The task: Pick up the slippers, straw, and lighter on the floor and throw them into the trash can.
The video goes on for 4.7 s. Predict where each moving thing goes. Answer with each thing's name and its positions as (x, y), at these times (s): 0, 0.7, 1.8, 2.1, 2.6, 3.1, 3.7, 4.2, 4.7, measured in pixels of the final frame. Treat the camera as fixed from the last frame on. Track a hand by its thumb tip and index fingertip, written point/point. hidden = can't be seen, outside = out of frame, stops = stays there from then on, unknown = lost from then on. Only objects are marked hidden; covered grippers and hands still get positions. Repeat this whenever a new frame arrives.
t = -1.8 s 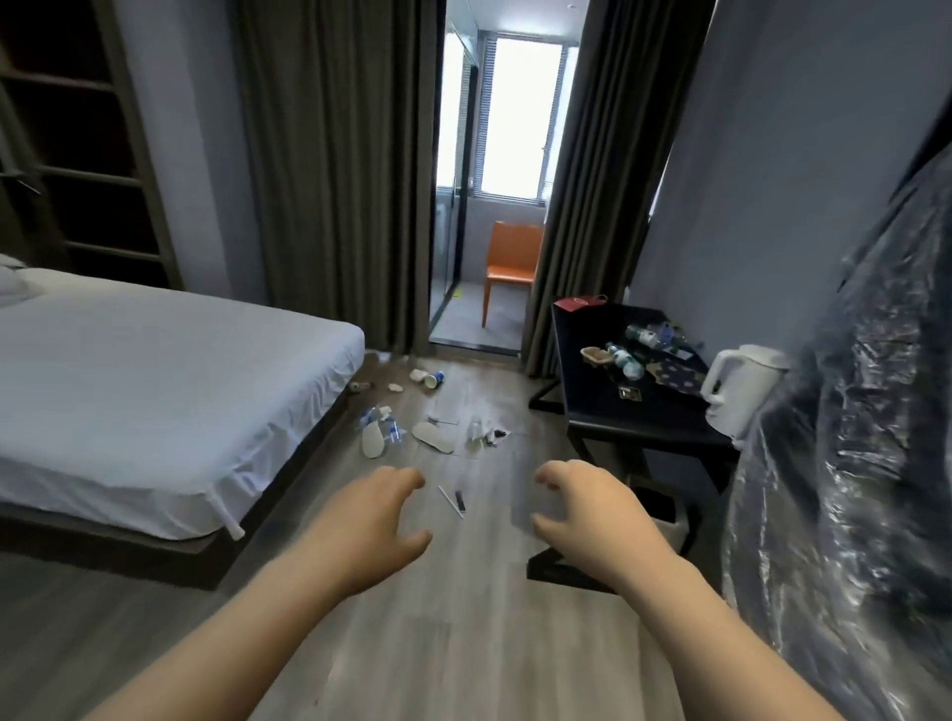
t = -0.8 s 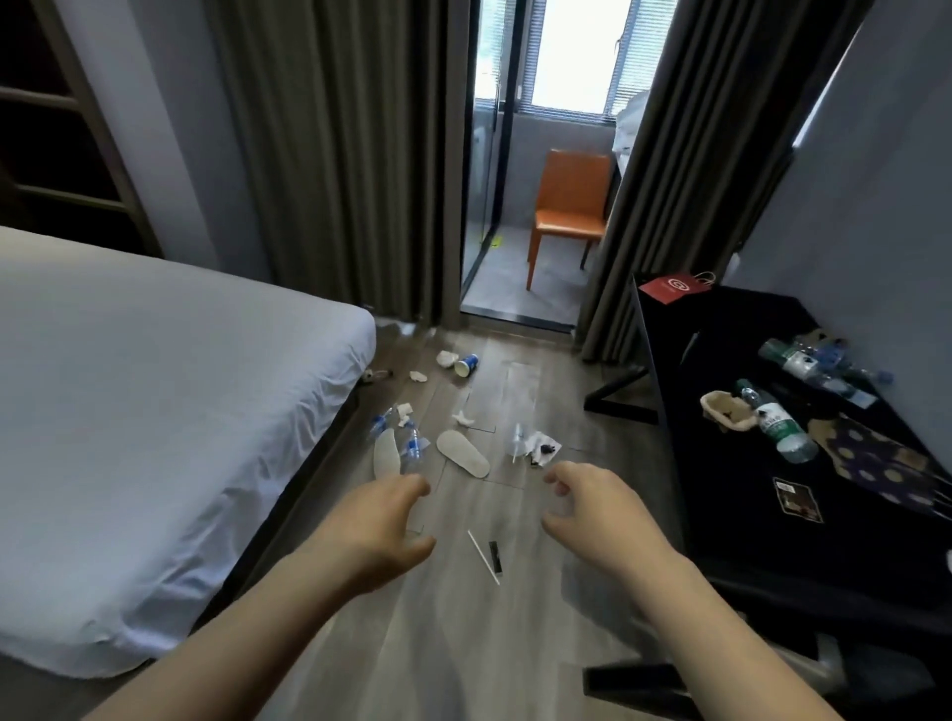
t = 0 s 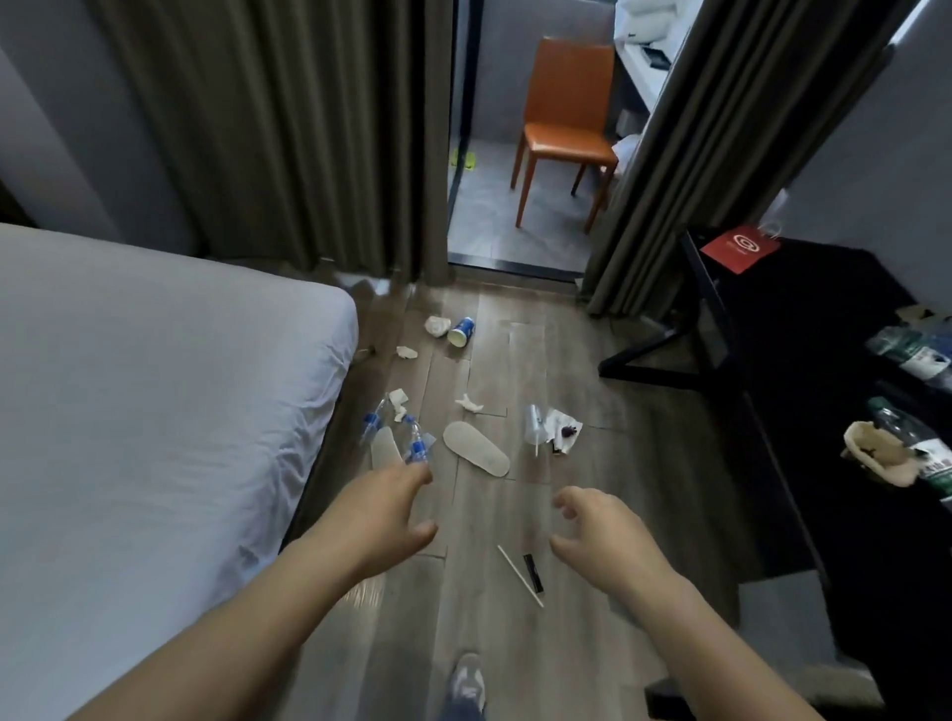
white straw: (521, 575) (521, 575) (521, 575) (521, 575) (511, 556) (486, 515) (477, 456) stops
black lighter with orange tip: (533, 572) (533, 572) (533, 572) (533, 572) (515, 555) (483, 518) (478, 454) stops
left hand: (444, 518)/(438, 468) (451, 397)/(447, 378) (483, 516)/(490, 506) (473, 522)/(481, 511) (464, 516)/(471, 506) (439, 500)/(444, 490) (432, 488)/(436, 477) (430, 481)/(434, 470) (424, 471)/(425, 466)
right hand: (557, 528)/(549, 492) (524, 410)/(525, 398) (518, 556)/(530, 546) (518, 575)/(534, 559) (512, 559)/(516, 552) (483, 519)/(485, 515) (475, 460)/(486, 437) stops

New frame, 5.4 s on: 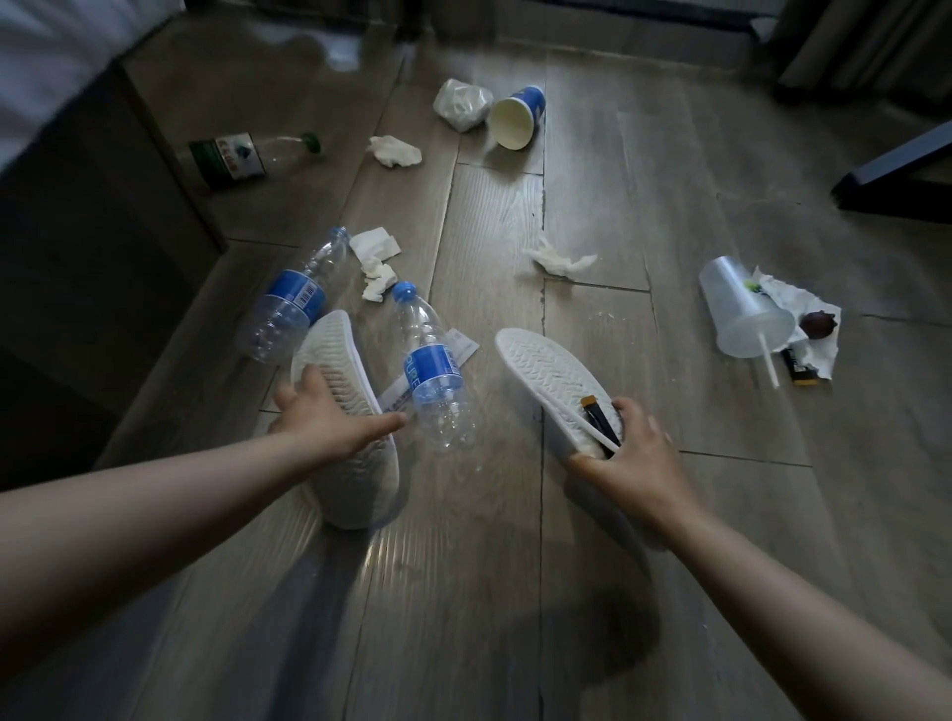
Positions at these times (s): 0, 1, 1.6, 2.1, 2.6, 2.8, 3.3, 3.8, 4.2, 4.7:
white disposable slipper: (577, 410) (588, 421) (584, 420) (644, 410) outside hidden hidden hidden hidden hidden
white disposable slipper: (348, 416) (332, 432) (344, 420) (433, 361) outside hidden hidden hidden hidden hidden
white straw: (599, 437) (610, 446) (609, 447) (680, 443) hidden hidden hidden hidden hidden hidden
black lighter with orange tip: (601, 424) (611, 435) (609, 433) (675, 436) hidden hidden hidden hidden hidden hidden
left hand: (405, 420)/(316, 361) (371, 443)/(311, 362) (382, 443)/(336, 349) (480, 406)/(428, 304) unknown
right hand: (571, 455)/(606, 401) (581, 466)/(620, 413) (573, 465)/(615, 409) (640, 456)/(679, 410) unknown

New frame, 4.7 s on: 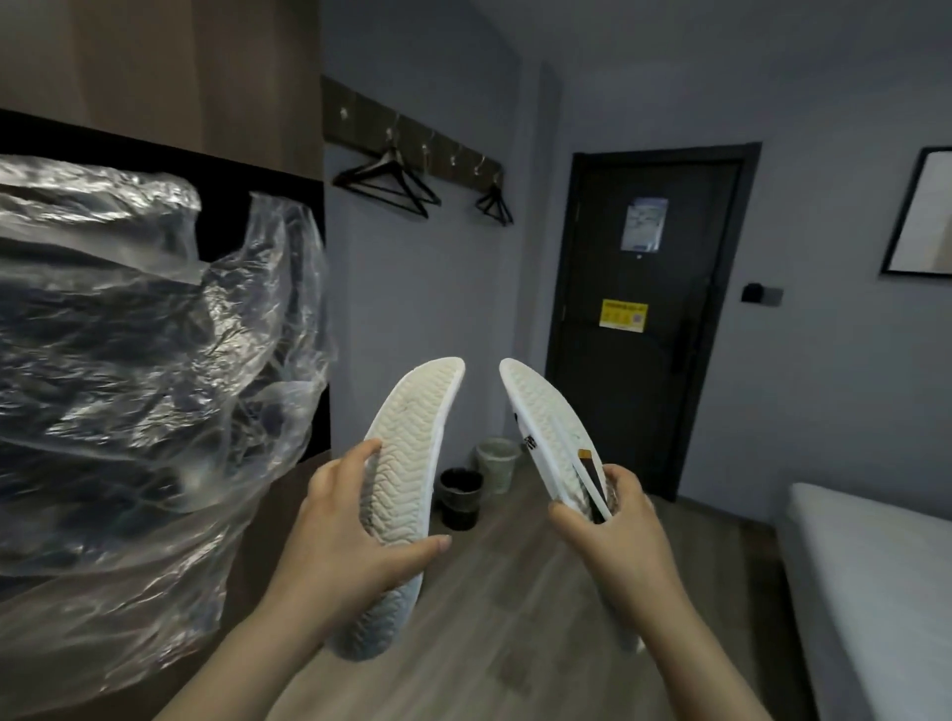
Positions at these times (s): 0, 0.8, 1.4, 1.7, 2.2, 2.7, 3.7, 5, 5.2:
white disposable slipper: (565, 453) (538, 404) (550, 385) (541, 378) (537, 381) (531, 388) (508, 445) (459, 480) (459, 480)
white disposable slipper: (397, 501) (431, 417) (477, 392) (482, 384) (486, 389) (483, 397) (464, 467) (468, 482) (468, 482)
white straw: (593, 494) (535, 401) (550, 373) (541, 363) (541, 363) (537, 365) (505, 416) hidden hidden
black lighter with orange tip: (593, 476) (537, 396) (552, 371) (543, 361) (542, 362) (538, 364) (507, 415) hidden hidden
left hand: (447, 551)/(386, 433) (449, 407)/(422, 364) (497, 375)/(476, 348) (498, 364)/(480, 344) (505, 365)/(486, 354) (508, 367)/(487, 365) (480, 433)/(462, 436) (463, 452)/(454, 456) (464, 446)/(455, 450)
right hand: (559, 511)/(586, 463) (513, 405)/(543, 393) (536, 376)/(557, 369) (531, 366)/(547, 360) (533, 364)/(545, 364) (533, 365)/(537, 371) (502, 415)/(509, 420) (471, 450)/(474, 452) (476, 445)/(478, 448)

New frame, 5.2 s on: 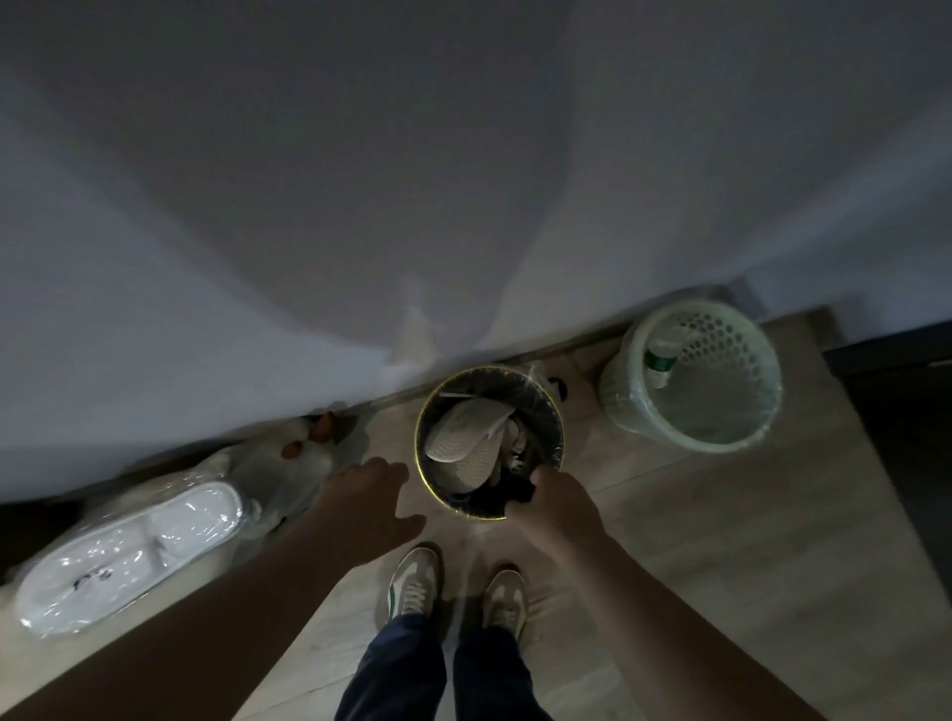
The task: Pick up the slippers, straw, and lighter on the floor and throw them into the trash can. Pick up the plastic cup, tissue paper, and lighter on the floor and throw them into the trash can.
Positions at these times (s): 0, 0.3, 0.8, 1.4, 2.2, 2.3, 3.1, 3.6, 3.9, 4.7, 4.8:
right hand: (512, 500)/(530, 482) (540, 496)/(551, 455) unknown

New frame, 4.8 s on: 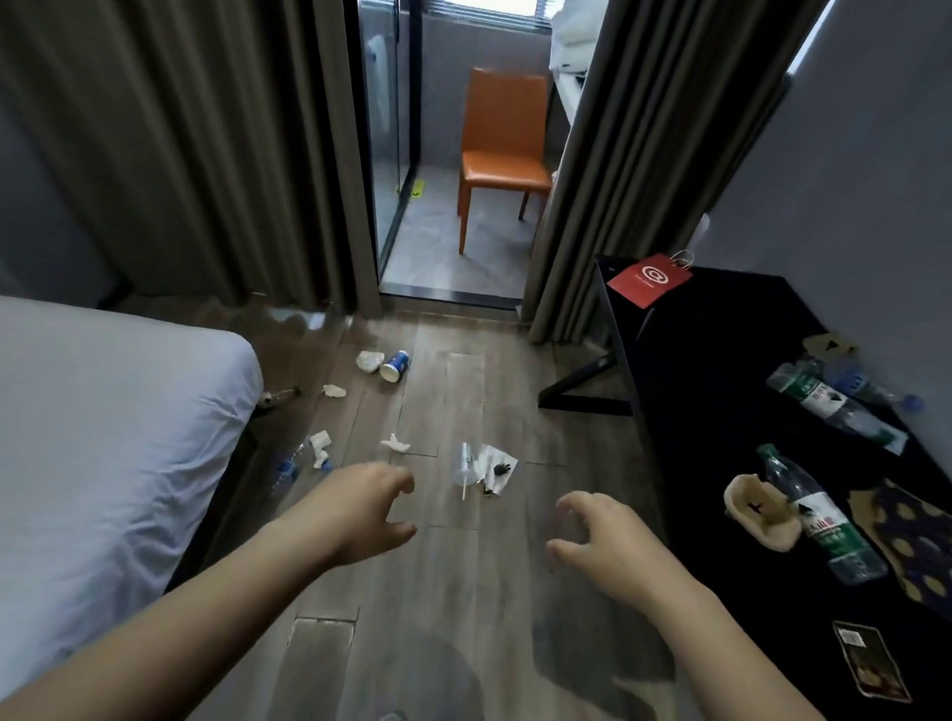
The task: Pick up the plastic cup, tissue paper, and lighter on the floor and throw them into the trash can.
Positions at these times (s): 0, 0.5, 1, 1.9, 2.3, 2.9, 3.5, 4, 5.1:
clear plastic cup with straw: (464, 464) (464, 464) (464, 464) (464, 464) (462, 469) (437, 469) stops
white tissue sheet: (495, 468) (495, 468) (495, 468) (495, 468) (495, 468) (495, 468) (495, 468) (487, 462) (475, 461)
left hand: (425, 520)/(421, 481) (444, 409)/(440, 392) (468, 380)/(459, 374) (474, 461)/(474, 438) (474, 471)/(471, 446) (450, 475)/(454, 448) stops
right hand: (547, 542)/(553, 504) (527, 427)/(532, 409) (534, 384)/(538, 380) (497, 461)/(502, 455) (497, 472)/(500, 466) (506, 470)/(508, 466) (506, 480)/(517, 473) (473, 464)/(496, 461) (471, 473)/(474, 468)

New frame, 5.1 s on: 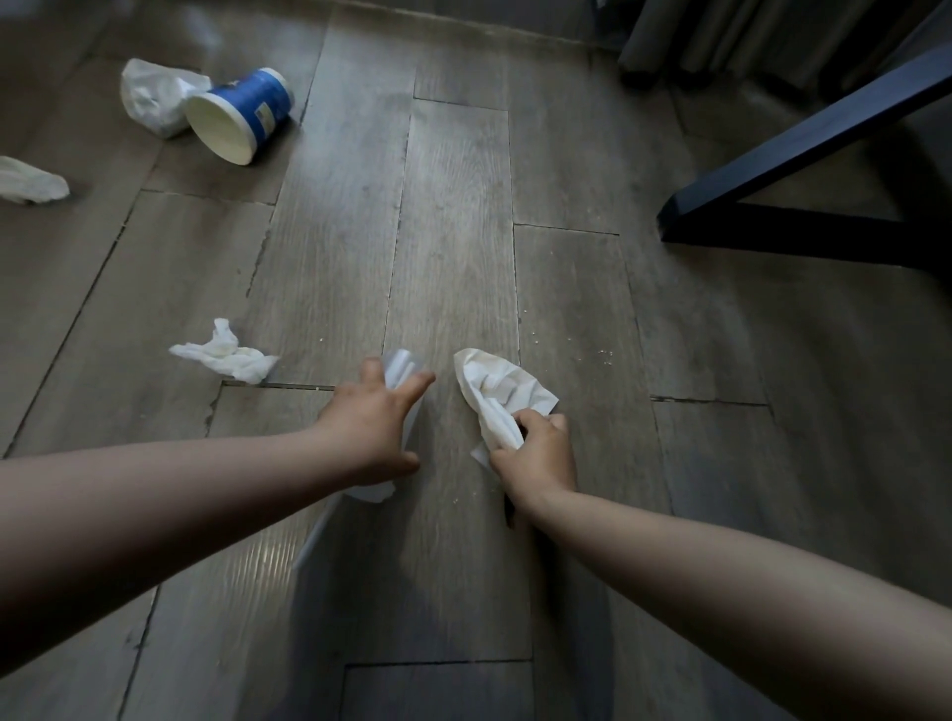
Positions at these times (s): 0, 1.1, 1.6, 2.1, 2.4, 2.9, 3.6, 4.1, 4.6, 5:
clear plastic cup with straw: (384, 427) (423, 325) hidden hidden hidden hidden hidden hidden hidden hidden
white tissue sheet: (501, 398) (746, 349) hidden hidden hidden hidden hidden hidden hidden hidden
black lighter with orange tip: (509, 508) (732, 517) hidden hidden hidden hidden hidden hidden hidden hidden
left hand: (419, 459)/(430, 363) (470, 390)/(474, 263) unknown
right hand: (495, 446)/(502, 428) (716, 436)/(727, 441) unknown

